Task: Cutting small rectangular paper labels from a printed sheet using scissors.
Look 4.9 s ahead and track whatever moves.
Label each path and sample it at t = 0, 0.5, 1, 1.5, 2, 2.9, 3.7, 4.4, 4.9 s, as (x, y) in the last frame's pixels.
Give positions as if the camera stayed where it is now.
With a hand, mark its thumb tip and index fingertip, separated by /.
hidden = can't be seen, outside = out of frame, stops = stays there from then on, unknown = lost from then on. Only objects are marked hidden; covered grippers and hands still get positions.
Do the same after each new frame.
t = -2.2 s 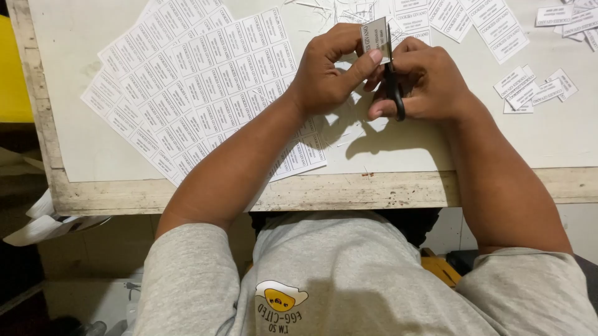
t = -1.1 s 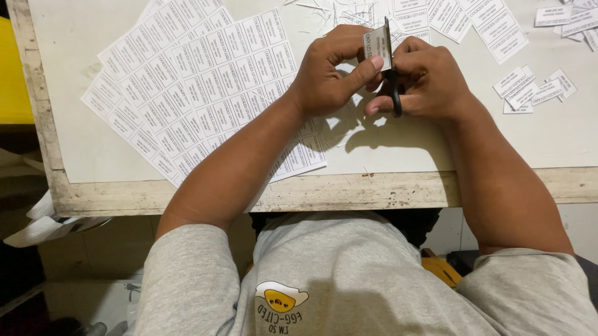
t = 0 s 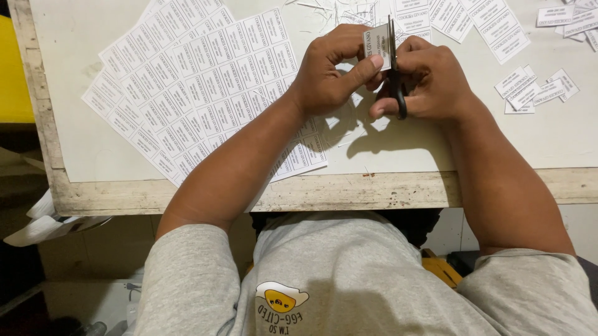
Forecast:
black-handled scissors: (394, 73) (396, 74) (398, 68) (428, 49) (439, 45) (433, 42) (392, 69) stops
small printed paper label: (377, 48) (380, 55) (381, 47) (384, 43) (382, 61) (383, 43) (360, 25) (362, 32) (362, 34)
left hand: (382, 59)/(374, 83) (384, 68)/(373, 86) (382, 61)/(382, 74) (383, 60)/(383, 68) (390, 66)/(378, 69) (391, 50)/(387, 51) (375, 30)/(369, 27) (377, 38)/(372, 36) (376, 40)/(371, 39)
right hand: (377, 115)/(405, 92) (377, 117)/(388, 90) (377, 112)/(386, 84) (383, 61)/(397, 63) (395, 54)/(405, 56) (388, 51)/(403, 53) (368, 111)/(375, 77) (370, 115)/(373, 85) (372, 113)/(376, 84)

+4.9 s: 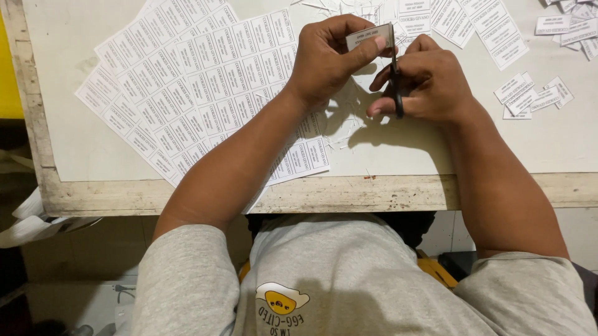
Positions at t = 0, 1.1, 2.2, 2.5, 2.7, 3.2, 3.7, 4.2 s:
right hand: (375, 116)/(379, 88) (372, 110)/(379, 86) (375, 119)/(394, 99) (371, 108)/(384, 90) (375, 118)/(376, 88) (377, 122)/(377, 91) (375, 116)/(399, 100) (372, 107)/(393, 95)

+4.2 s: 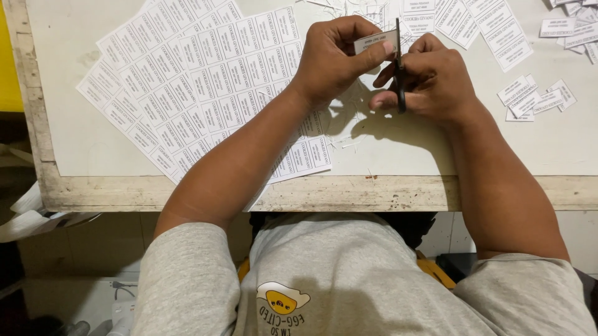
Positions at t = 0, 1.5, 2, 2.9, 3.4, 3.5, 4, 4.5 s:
black-handled scissors: (399, 66) (432, 61) (408, 77) (407, 76) (411, 66) stops
small printed paper label: (377, 44) (394, 24) (395, 25) (396, 27) (393, 25) (393, 26) (403, 38) (403, 39)
left hand: (392, 47)/(382, 48) (395, 45)/(384, 56) (397, 43)/(392, 58) (398, 49)/(394, 63) (395, 44)/(387, 61) (397, 47)/(390, 66) (402, 57)/(382, 71) (404, 58)/(381, 73)
right hand: (374, 106)/(396, 95) (395, 97)/(397, 71) (380, 114)/(388, 91) (381, 115)/(387, 95) (381, 104)/(391, 83) (381, 111)/(388, 87) stops

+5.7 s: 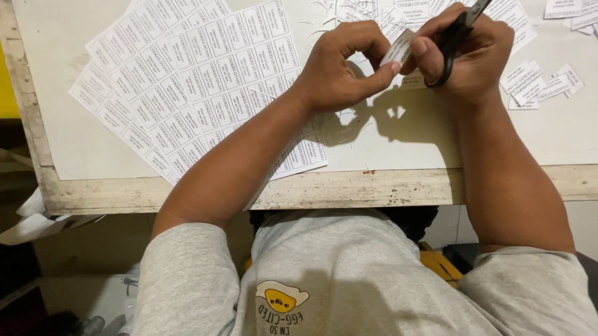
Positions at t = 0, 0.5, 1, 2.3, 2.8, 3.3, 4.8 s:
black-handled scissors: (455, 35) (459, 33) (438, 40) (404, 76) (403, 75) stops
small printed paper label: (399, 50) (412, 24) (401, 30) (381, 41) stops
left hand: (397, 65)/(377, 69) (398, 48)/(400, 35) (396, 45)/(391, 49) (387, 50)/(373, 58) (385, 50)/(369, 60) (385, 50)/(374, 59) (384, 49)/(374, 57)
right hand: (412, 34)/(420, 44) (414, 33)/(427, 37) (396, 50)/(413, 52) (388, 122)/(383, 93) (385, 122)/(384, 98) (387, 123)/(383, 93) (389, 122)/(382, 89)

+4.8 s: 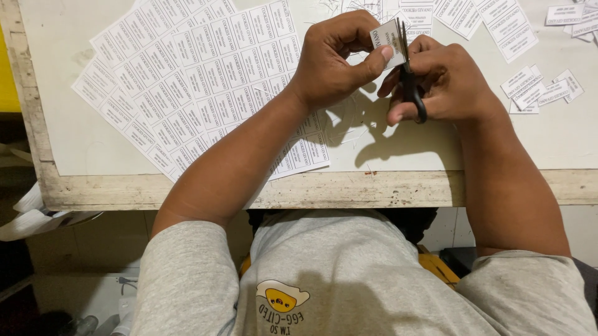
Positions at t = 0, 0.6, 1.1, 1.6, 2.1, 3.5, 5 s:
black-handled scissors: (407, 73) (411, 78) (410, 71) (448, 47) hidden (413, 25) (426, 43)
small printed paper label: (388, 43) (394, 53) (391, 50) (399, 52) hidden (530, 68) (530, 68)
small printed paper label: hidden hidden hidden hidden hidden (396, 26) (381, 17)
left hand: (390, 50)/(380, 58) (395, 59)/(390, 60) (394, 56)/(390, 56) (398, 54)/(383, 63) (394, 40)/(387, 52) (376, 18)/(356, 17) (379, 20)/(378, 17)
right hand: (393, 123)/(386, 91) (395, 125)/(389, 94) (391, 117)/(388, 85) (402, 59)/(412, 55) (553, 39)/(558, 57) (411, 33)/(411, 18) (379, 61)/(394, 48)

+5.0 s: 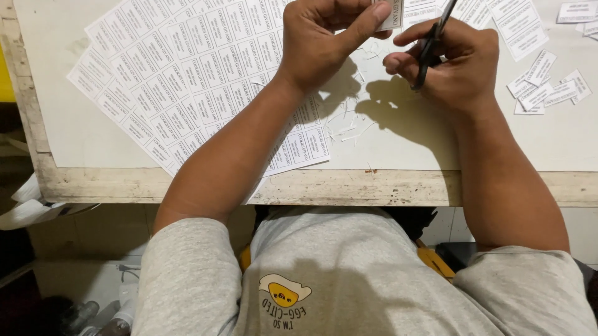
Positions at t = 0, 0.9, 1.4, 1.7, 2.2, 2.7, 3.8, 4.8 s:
black-handled scissors: (433, 39) (406, 66) stops
left hand: (385, 15)/(384, 12) (389, 19)/(380, 2) (388, 21)/(382, 3) (393, 24)/(390, 40) (390, 26)/(384, 46) stops
right hand: (384, 57)/(399, 43) (376, 110)/(379, 80) (380, 110)/(380, 79) (381, 109)/(382, 80) (386, 113)/(383, 81) (384, 112)/(383, 83) (381, 109)/(385, 85) (383, 111)/(389, 87)

